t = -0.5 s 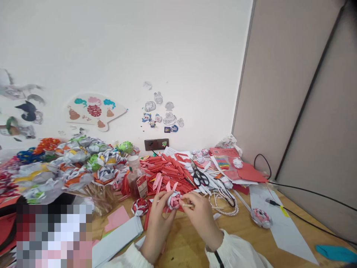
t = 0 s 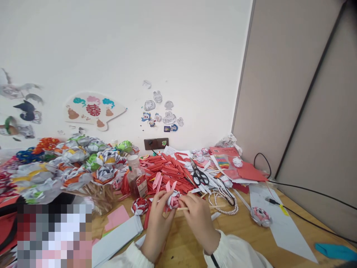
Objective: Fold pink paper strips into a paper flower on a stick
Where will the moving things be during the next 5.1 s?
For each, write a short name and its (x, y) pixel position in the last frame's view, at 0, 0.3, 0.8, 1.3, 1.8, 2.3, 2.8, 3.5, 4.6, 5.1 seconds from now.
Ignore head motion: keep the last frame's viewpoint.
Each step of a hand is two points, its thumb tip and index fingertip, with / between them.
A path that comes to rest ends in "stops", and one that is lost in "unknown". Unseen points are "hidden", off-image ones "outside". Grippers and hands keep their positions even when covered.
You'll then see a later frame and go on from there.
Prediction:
thin wooden stick: (185, 209) (186, 210) (186, 208) (187, 209) (186, 210) (186, 209) (189, 205) stops
right hand: (182, 201)/(179, 203) (181, 202)/(178, 201) (181, 204)/(179, 204) (182, 203)/(178, 204) (180, 202)/(178, 206) (180, 203)/(178, 208) (185, 199)/(181, 200) (186, 202)/(178, 198) (183, 201)/(181, 191) (183, 200)/(180, 194)

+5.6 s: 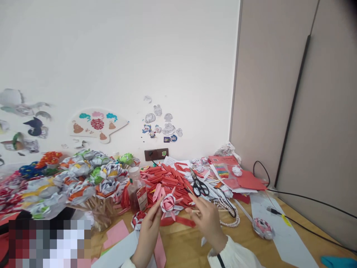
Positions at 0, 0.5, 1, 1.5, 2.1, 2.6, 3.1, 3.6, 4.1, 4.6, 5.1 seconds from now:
pink and white paper flower: (168, 203) (166, 200) (181, 213) (179, 225) (179, 228) (180, 231) (180, 234) (180, 235) (181, 244) (179, 237) (181, 232)
thin wooden stick: (195, 212) (210, 214) stops
left hand: (164, 206)/(165, 197) (161, 208)/(158, 209) (176, 220)/(177, 223) (179, 216)/(181, 211) (178, 217)/(179, 215) (178, 219)/(177, 218) (179, 223)/(178, 222) (178, 223)/(176, 222) (181, 226)/(176, 229) (176, 227)/(180, 230) (179, 223)/(180, 224)
right hand: (187, 208)/(187, 196) (180, 210)/(176, 210) (185, 201)/(183, 205) (180, 213)/(180, 218) (179, 217)/(179, 215) (179, 221)/(179, 217) (179, 225)/(178, 221) (178, 224)/(178, 220) (176, 229)/(177, 225) (177, 227)/(178, 226) (180, 222)/(178, 219)

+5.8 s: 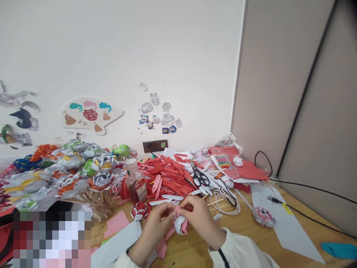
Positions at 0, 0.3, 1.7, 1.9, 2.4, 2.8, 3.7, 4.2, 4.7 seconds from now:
pink and white paper flower: (182, 224) (182, 233) (177, 241) (177, 240) (177, 235) (176, 233) (175, 232) (175, 237) (175, 236)
left hand: (180, 211)/(178, 214) (181, 221)/(177, 219) (175, 223)/(175, 220) (176, 223)/(173, 222) (177, 216)/(174, 219) (176, 216)/(173, 218) (174, 214)/(171, 217) (178, 219)/(173, 220) (176, 217)/(172, 220)
right hand: (178, 209)/(180, 212) (175, 218)/(181, 216) (175, 227)/(178, 225) (175, 226)/(175, 224) (175, 222)/(174, 223) (181, 219)/(173, 224) (183, 220)/(170, 225) (183, 226)/(168, 225) (183, 226)/(167, 225)

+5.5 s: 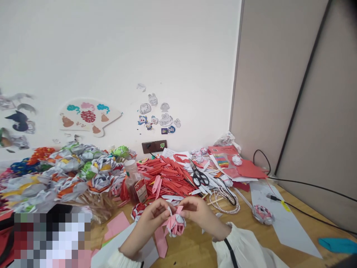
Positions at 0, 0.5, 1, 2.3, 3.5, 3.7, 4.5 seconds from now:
pink and white paper flower: (176, 224) (179, 214) (181, 226) (179, 242) (179, 243) (177, 239) (179, 236)
left hand: (172, 212)/(170, 215) (177, 214)/(180, 207) (179, 216)/(181, 220) (180, 227)/(173, 227) (180, 230)/(174, 230) (180, 231)/(172, 228) (178, 216)/(174, 222)
right hand: (179, 214)/(178, 208) (179, 210)/(178, 207) (178, 212)/(180, 211) (174, 228)/(177, 226) (176, 230)/(178, 227) (175, 231)/(176, 227) (176, 221)/(176, 225)

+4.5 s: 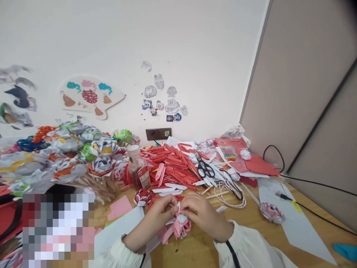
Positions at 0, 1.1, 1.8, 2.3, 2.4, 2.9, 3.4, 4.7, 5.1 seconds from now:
pink and white paper flower: (181, 226) (174, 219) (174, 219) (176, 210) (178, 206) (180, 210) (184, 205) (179, 227) (179, 229)
left hand: (181, 206)/(177, 210) (174, 201)/(174, 206) (177, 200)/(175, 206) (174, 194)/(172, 199) (175, 194)/(174, 198) (177, 198)/(177, 198) (176, 199)/(177, 198) (182, 212)/(175, 211) (180, 213)/(175, 212)
right hand: (179, 210)/(179, 214) (178, 216)/(175, 216) (178, 216)/(174, 217) (183, 203)/(177, 202) (189, 194)/(184, 188) (185, 198)/(183, 195) (187, 192)/(186, 189) (177, 211)/(182, 210) (178, 214)/(181, 212)

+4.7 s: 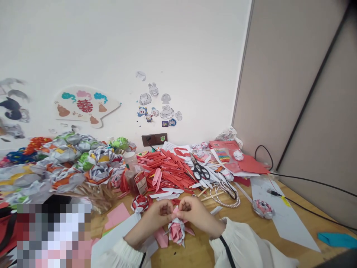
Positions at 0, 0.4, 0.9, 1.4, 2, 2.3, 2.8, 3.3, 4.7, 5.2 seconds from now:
pink and white paper flower: (177, 230) (177, 232) (177, 231) (178, 235) (180, 229) (177, 226) (177, 223) (177, 226) (181, 210) (182, 213)
left hand: (179, 215)/(173, 215) (178, 216)/(173, 216) (177, 216)/(174, 220) (177, 216)/(175, 218) (181, 211)/(172, 215) (179, 208)/(170, 212) (178, 205)/(170, 211) (178, 205)/(172, 211) (179, 207)/(179, 200) (177, 207)/(176, 205)
right hand: (174, 215)/(179, 213) (176, 218)/(178, 216) (175, 216)/(176, 216) (178, 222)/(175, 221) (179, 214)/(176, 217) (179, 213)/(174, 218) (186, 212)/(172, 216) (186, 215)/(171, 221) (179, 203)/(180, 202) (178, 205)/(182, 204)

